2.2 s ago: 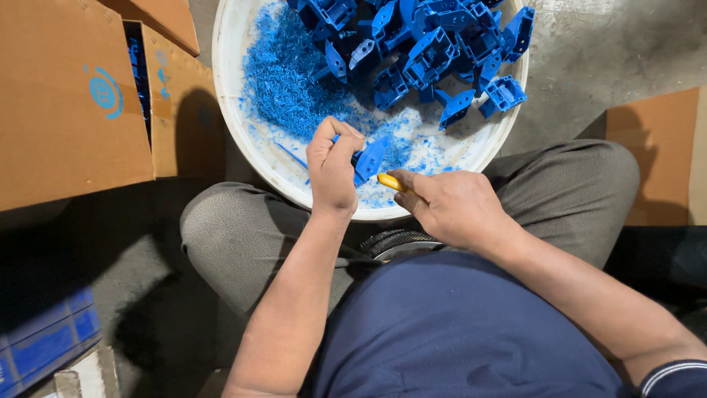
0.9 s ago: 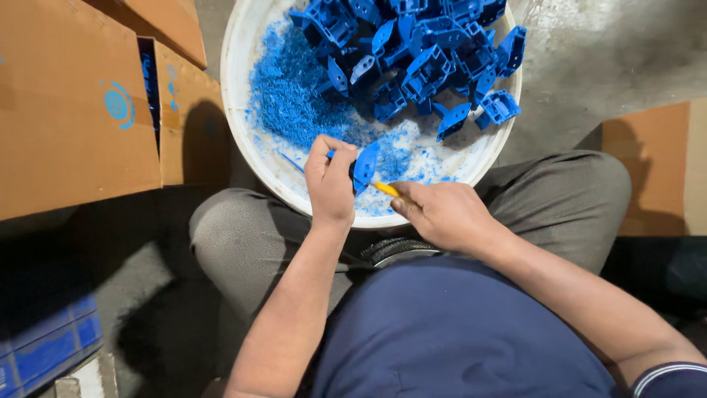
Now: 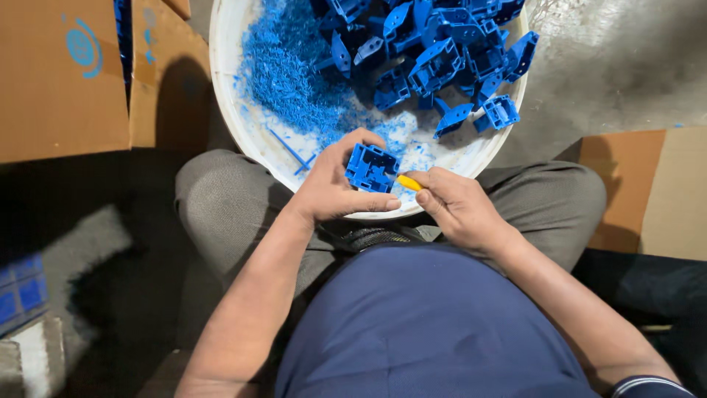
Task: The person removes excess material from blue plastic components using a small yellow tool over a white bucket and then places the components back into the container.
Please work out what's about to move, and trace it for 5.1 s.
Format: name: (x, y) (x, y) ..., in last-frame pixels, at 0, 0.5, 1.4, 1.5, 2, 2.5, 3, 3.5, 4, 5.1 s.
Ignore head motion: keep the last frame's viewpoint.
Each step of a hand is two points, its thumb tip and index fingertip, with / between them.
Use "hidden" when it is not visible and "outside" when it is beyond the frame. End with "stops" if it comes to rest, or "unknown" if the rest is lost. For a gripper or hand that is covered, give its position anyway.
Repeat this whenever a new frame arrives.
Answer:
blue plastic housing with flange: (372, 169) (380, 180) (385, 169) (385, 174) (386, 176) (382, 169) (384, 175) stops
left hand: (392, 206)/(384, 155) (391, 214)/(395, 170) (416, 196)/(400, 164) (414, 199)/(399, 167) (421, 193)/(396, 164) (420, 189)/(394, 157) (411, 199)/(396, 163) (414, 193)/(397, 162) (401, 187)/(392, 154) (412, 189)/(394, 159)
right hand: (416, 191)/(407, 174) (407, 200)/(410, 186) (421, 192)/(414, 176) (418, 193)/(414, 179) (421, 196)/(412, 174) (420, 185)/(411, 177) (418, 192)/(417, 182) (419, 187)/(418, 180) (421, 181)/(422, 182) (416, 187)/(410, 165)

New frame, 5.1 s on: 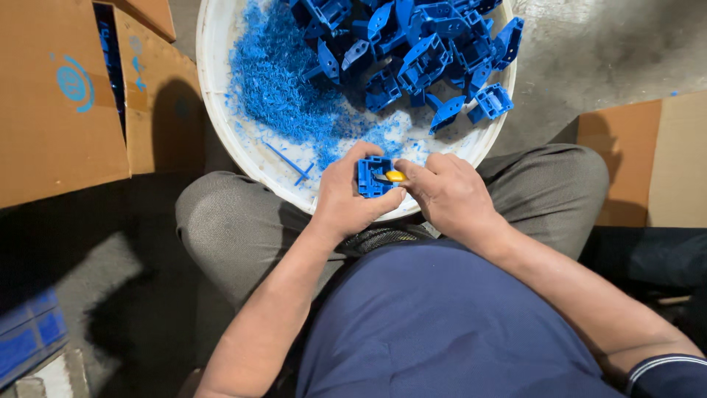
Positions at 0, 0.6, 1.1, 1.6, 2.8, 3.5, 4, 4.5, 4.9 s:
yellow utility knife: (397, 177) (397, 180) (394, 183) (405, 175) (398, 179) (403, 186) (397, 190) (394, 192) (398, 183)
left hand: (403, 190)/(382, 162) (413, 191)/(383, 160) (410, 188)/(384, 162) (408, 191)/(382, 161) (405, 193)/(383, 159) (391, 201)/(387, 164) (395, 208)/(389, 167) (402, 207)/(389, 170) (400, 201)/(386, 165)
right hand: (407, 187)/(399, 165) (408, 182)/(406, 186) (405, 189)/(403, 189) (408, 184)/(401, 169) (409, 188)/(396, 173) (409, 192)/(405, 179) stops

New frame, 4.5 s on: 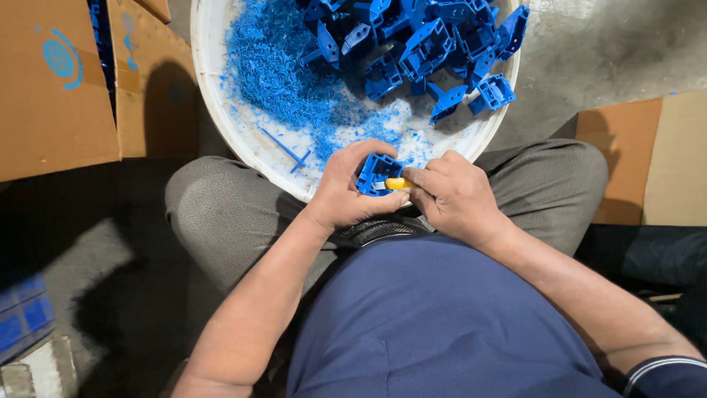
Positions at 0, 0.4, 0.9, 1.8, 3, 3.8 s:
right hand: (412, 191)/(406, 175) (408, 181)/(406, 172) (404, 186)/(415, 189) (410, 181)/(409, 174) (408, 180)/(408, 169) (410, 177)/(409, 198)

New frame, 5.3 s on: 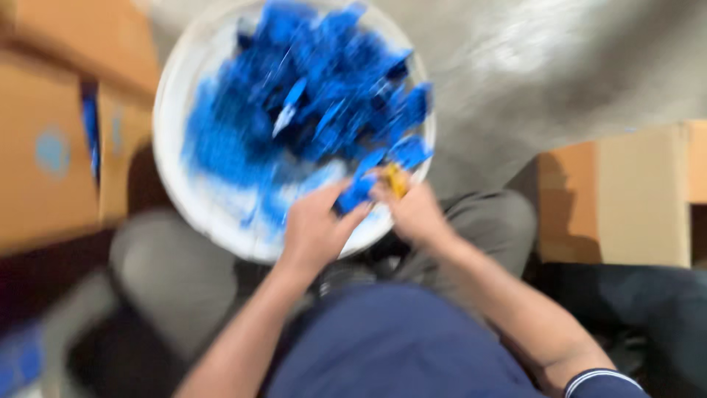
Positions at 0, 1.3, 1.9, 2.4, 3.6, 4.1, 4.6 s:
yellow utility knife: (397, 180) (377, 183) (366, 207) (383, 191) (372, 206) (404, 174) (385, 145)
blue plastic housing with flange: (359, 190) (321, 200) (324, 197) (323, 189) (329, 196) (300, 196) hidden
left hand: (366, 210)/(352, 189) (330, 211)/(322, 186) (330, 204)/(320, 184) (340, 202)/(324, 172) (343, 209)/(329, 181) (326, 198)/(303, 169) (7, 63)/outside
right hand: (373, 196)/(368, 185) (380, 191)/(370, 180) (365, 211)/(369, 205) (371, 200)/(372, 184) (347, 214)/(373, 209) (397, 179)/(395, 181) (368, 156)/(373, 147)

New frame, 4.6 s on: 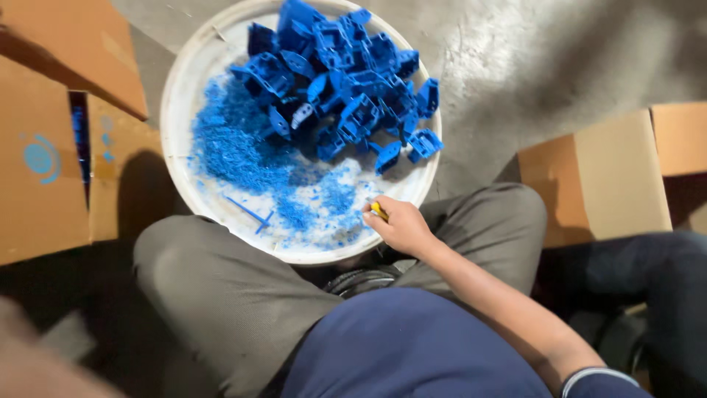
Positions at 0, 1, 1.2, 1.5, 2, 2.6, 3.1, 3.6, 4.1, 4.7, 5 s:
yellow utility knife: (378, 209) (359, 219) (378, 214) (393, 224) (378, 233) (356, 247) (355, 248) (353, 248) (352, 253) (350, 247) (349, 247)
blue plastic housing with flange: (387, 155) (335, 232) (356, 218) (372, 236) (335, 252) (342, 264) (341, 264) (344, 264) (343, 261) stops
left hand: (168, 145)/(109, 126) (338, 229)/(330, 213) (358, 229)/(356, 220) (367, 233)/(366, 221) (328, 230)/(327, 233) (338, 232)/(339, 243) (341, 237)/(340, 240) (345, 235)/(342, 239) (344, 234)/(343, 236) stops
right hand: (366, 218)/(368, 213) (348, 230)/(360, 224) (368, 228)/(371, 223) (380, 231)/(381, 228) (360, 235)/(356, 235) (337, 285)/(350, 249) (334, 281)/(353, 250) (333, 278)/(350, 249) stops

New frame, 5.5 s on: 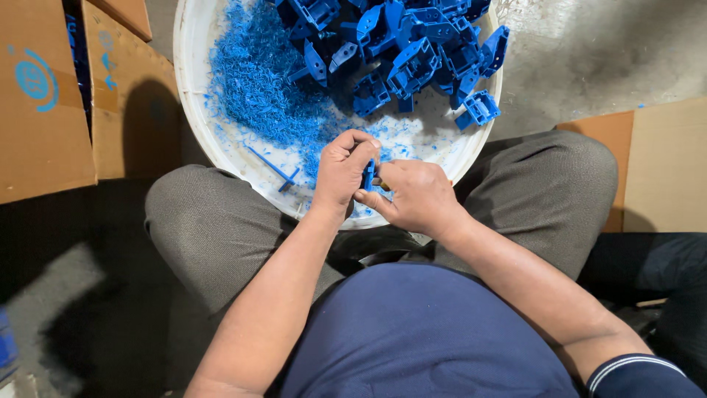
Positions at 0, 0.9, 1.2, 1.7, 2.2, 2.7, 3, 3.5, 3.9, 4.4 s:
yellow utility knife: (382, 180) (386, 180) (385, 182) (384, 187) (402, 159) (392, 160) (392, 161) (389, 165) (393, 174) (396, 162)
blue plastic housing with flange: (368, 175) (368, 173) (369, 174) (372, 173) (372, 167) (370, 167) (371, 169) (371, 171) (375, 166) (371, 151)
left hand: (375, 147)/(375, 148) (372, 144)/(374, 143) (375, 144)/(375, 143) (373, 141)/(373, 143) (359, 132)/(371, 153) (358, 135)/(366, 155) (362, 135)/(367, 156) (364, 133)/(370, 155) (367, 133)/(365, 159) (363, 150)/(363, 151)
right hand: (357, 198)/(385, 184) (356, 196)/(388, 183) (357, 196)/(388, 187) (358, 195)/(391, 193) (377, 174)/(393, 161) (363, 197)/(395, 164) (361, 202)/(395, 164) (358, 201)/(392, 170) (365, 189)/(393, 180) (368, 179)/(393, 170)

